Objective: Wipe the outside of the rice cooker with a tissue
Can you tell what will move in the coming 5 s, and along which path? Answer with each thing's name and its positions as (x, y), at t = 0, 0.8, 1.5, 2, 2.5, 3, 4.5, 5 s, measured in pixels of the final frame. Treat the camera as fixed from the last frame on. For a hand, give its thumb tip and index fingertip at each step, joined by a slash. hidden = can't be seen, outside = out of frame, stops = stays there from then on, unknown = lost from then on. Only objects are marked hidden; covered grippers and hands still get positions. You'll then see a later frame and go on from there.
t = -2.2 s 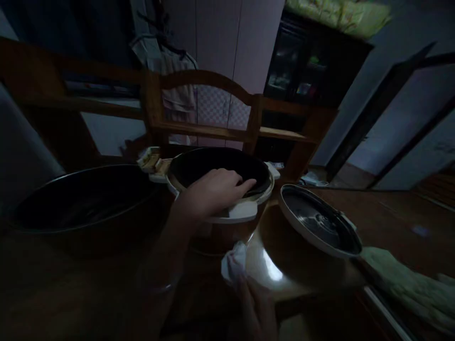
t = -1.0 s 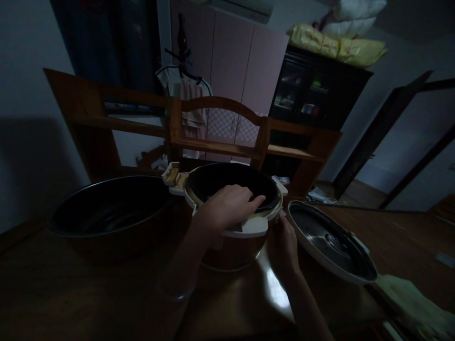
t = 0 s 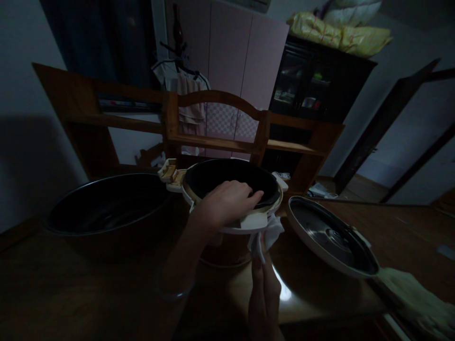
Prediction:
white tissue: (265, 236) (223, 258) (205, 270) (206, 286) (227, 289) (248, 279) (245, 259) (259, 258)
right hand: (257, 259)/(259, 234) (230, 287)/(219, 257) (213, 294)/(200, 271) (215, 311)/(203, 282) (242, 305)/(221, 279) (260, 294)/(244, 273) (247, 287)/(242, 260) (262, 278)/(259, 255)

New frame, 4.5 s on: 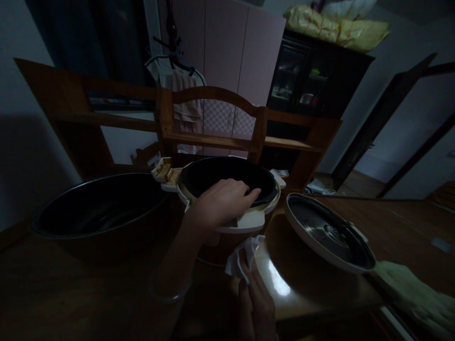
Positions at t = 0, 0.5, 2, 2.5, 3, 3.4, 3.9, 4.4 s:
white tissue: (243, 258) (257, 256) (240, 251) (249, 256) (264, 247) (278, 219) (278, 220) (267, 240)
right hand: (245, 286)/(240, 258) (261, 276)/(257, 254) (244, 283)/(241, 252) (252, 288)/(248, 262) (265, 267)/(260, 248) (282, 230)/(273, 217) (278, 235)/(272, 221) (267, 257)/(263, 240)

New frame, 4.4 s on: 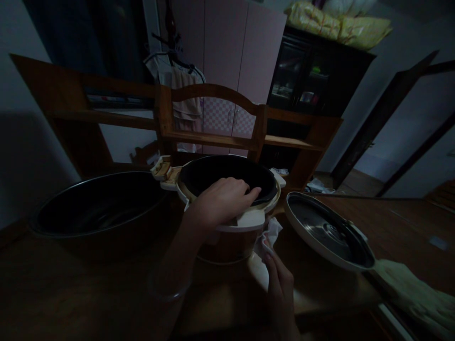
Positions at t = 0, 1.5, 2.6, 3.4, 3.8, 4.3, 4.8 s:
white tissue: (267, 239) (243, 267) (284, 269) (288, 274) (289, 276) (291, 279) (294, 276)
brown rice cooker with white rim: (227, 209) (228, 209) (244, 225) (249, 225) (243, 224) (243, 232) (248, 248)
left hand: (253, 194)/(254, 193) (250, 196)/(254, 192) (285, 196)/(264, 195) (314, 207)/(275, 201) (302, 216)/(274, 194) (295, 229)/(267, 203) (278, 259)/(252, 221)
right hand: (267, 255)/(263, 238) (245, 292)/(241, 267) (299, 264)/(287, 274) (304, 268)/(291, 281) (304, 270)/(291, 281) (308, 273)/(291, 281) (313, 274)/(293, 278)

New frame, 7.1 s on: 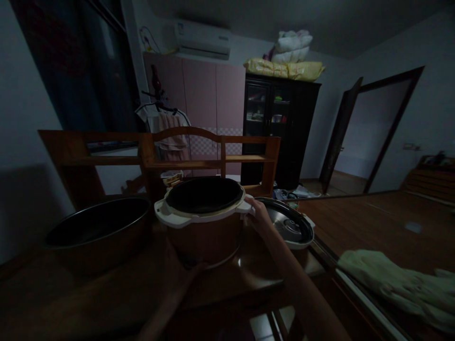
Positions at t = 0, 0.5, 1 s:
left hand: (203, 259)/(166, 237) (201, 246)/(167, 230) (162, 212)/(171, 204)

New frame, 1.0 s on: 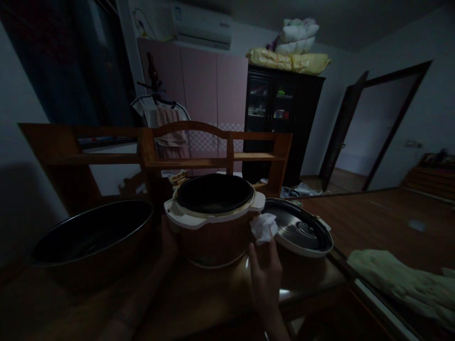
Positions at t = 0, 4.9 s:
white tissue: (264, 227) (228, 248)
right hand: (254, 244)/(267, 228) (210, 261)/(231, 237)

